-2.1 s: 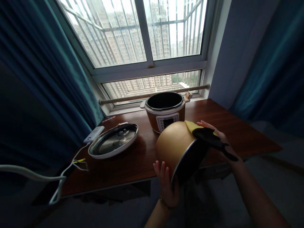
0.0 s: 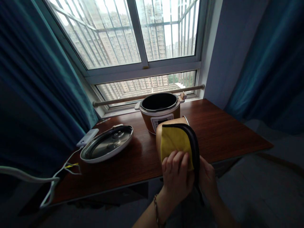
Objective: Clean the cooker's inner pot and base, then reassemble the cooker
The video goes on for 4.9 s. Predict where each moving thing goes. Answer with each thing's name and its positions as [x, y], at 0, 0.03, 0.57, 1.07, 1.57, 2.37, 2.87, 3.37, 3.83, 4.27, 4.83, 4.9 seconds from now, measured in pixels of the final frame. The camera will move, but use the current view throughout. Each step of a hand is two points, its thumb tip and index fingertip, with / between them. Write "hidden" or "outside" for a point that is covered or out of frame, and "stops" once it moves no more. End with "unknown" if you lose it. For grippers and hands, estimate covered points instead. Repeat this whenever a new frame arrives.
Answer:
gold inner pot: [175, 141] [175, 141] [180, 142] [180, 143] [177, 142] [181, 144] [183, 142] [183, 142] [181, 140] [183, 144] [185, 139] [185, 139]
yellow cloth with black edging: [179, 147] [178, 146] [167, 145] [163, 152] [174, 156] [178, 153] [183, 158] [185, 165] [165, 145] [165, 160] [176, 152] [177, 150]
left hand: [190, 169]/[189, 154] [191, 167]/[189, 151] [171, 139]/[170, 127] [168, 155]/[163, 140] [190, 176]/[191, 161] [189, 169]/[192, 154] [199, 178]/[200, 163] [194, 183]/[201, 177] [171, 150]/[170, 137] [160, 146]/[165, 143] [190, 171]/[190, 156] [191, 171]/[191, 156]
right hand: [197, 160]/[192, 167] [197, 160]/[192, 167] [198, 159]/[194, 168] [198, 161]/[193, 167] [196, 163]/[194, 174] [202, 172]/[194, 165] [200, 171]/[196, 168] [201, 165]/[196, 165] [194, 158]/[189, 156] [189, 176]/[185, 177] [198, 162]/[192, 162] [199, 161]/[192, 160]

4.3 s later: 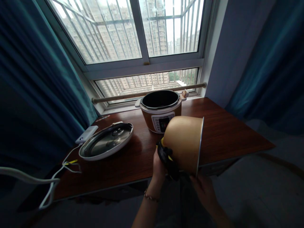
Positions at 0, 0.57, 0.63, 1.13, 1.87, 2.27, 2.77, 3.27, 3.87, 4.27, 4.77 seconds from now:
gold inner pot: [184, 143] [187, 138] [188, 138] [187, 137] [188, 138] [190, 137] [191, 135] [191, 136] [193, 133] [191, 133] [191, 135]
yellow cloth with black edging: [167, 159] [178, 151] [179, 149] [171, 150] [179, 165] [177, 151] [182, 140] [181, 157] [181, 138] [189, 147] [193, 163]
left hand: [161, 144]/[166, 141] [192, 171]/[192, 155] [193, 171]/[194, 155] [175, 154]/[170, 141] [173, 152]/[171, 146] [177, 151]/[174, 140] [192, 155]/[194, 141] [175, 150]/[172, 141] [192, 156]/[192, 142] [200, 170]/[201, 156] [200, 183]/[203, 171]
right hand: [191, 176]/[186, 176] [201, 162]/[194, 161] [202, 161]/[194, 159] [196, 155]/[192, 150] [204, 133]/[198, 131] [203, 166]/[201, 160] [203, 171]/[203, 160] [207, 159]/[205, 154] [206, 156]/[204, 150] stops

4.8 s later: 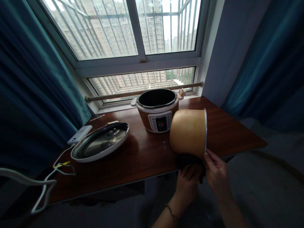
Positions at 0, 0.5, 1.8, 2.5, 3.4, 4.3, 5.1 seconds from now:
gold inner pot: [189, 134] [187, 135] [187, 136] [199, 140] [165, 159] [173, 159] [172, 153]
yellow cloth with black edging: [190, 162] [159, 159] [172, 158] [161, 165] [137, 173] [145, 160] [149, 174]
left hand: [197, 182]/[200, 170] [152, 153]/[155, 145] [167, 145]/[167, 141] [152, 163]/[157, 159] [138, 163]/[139, 156] [147, 156]/[147, 152] unknown
right hand: [204, 155]/[202, 149] [200, 158]/[198, 152] [197, 162]/[195, 157] [219, 150]/[212, 150] [194, 156]/[187, 154] [194, 165]/[190, 162] [192, 179]/[194, 182]

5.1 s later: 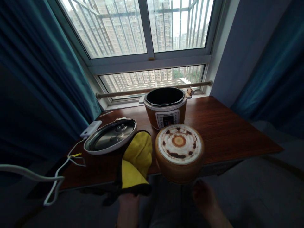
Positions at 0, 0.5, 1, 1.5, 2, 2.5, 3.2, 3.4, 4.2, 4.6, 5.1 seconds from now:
yellow cloth with black edging: [156, 170] [160, 185] [175, 168] [188, 154] [187, 133] [174, 125] [184, 122] [181, 128] [184, 132] [187, 157] [192, 148]
right hand: [198, 180]/[199, 183] [177, 173]/[165, 171] unknown

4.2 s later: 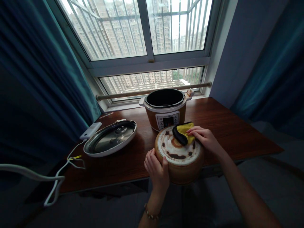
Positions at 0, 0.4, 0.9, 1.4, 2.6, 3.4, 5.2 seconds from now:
yellow cloth with black edging: [184, 134] [188, 159] [193, 150] [181, 166] [164, 150] [162, 149] hidden
left hand: [162, 157]/[156, 150] [160, 157]/[155, 149] [162, 157]/[155, 149] [157, 159]/[152, 150] [176, 155]/[181, 143] [166, 132]/[168, 125] unknown
right hand: [192, 133]/[188, 136] [183, 176]/[175, 175] [199, 162]/[192, 157] [183, 171]/[178, 159] [201, 153]/[205, 140] [201, 153]/[204, 141] [201, 154]/[200, 141]

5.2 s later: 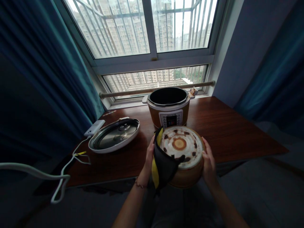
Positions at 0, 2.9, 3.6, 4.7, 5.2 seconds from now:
yellow cloth with black edging: hidden [168, 185] [188, 164] [199, 135] [213, 155]
right hand: [205, 152]/[204, 139] [185, 189]/[181, 162] [185, 168]/[186, 157] [191, 124]/[187, 126] [218, 134]/[215, 138]

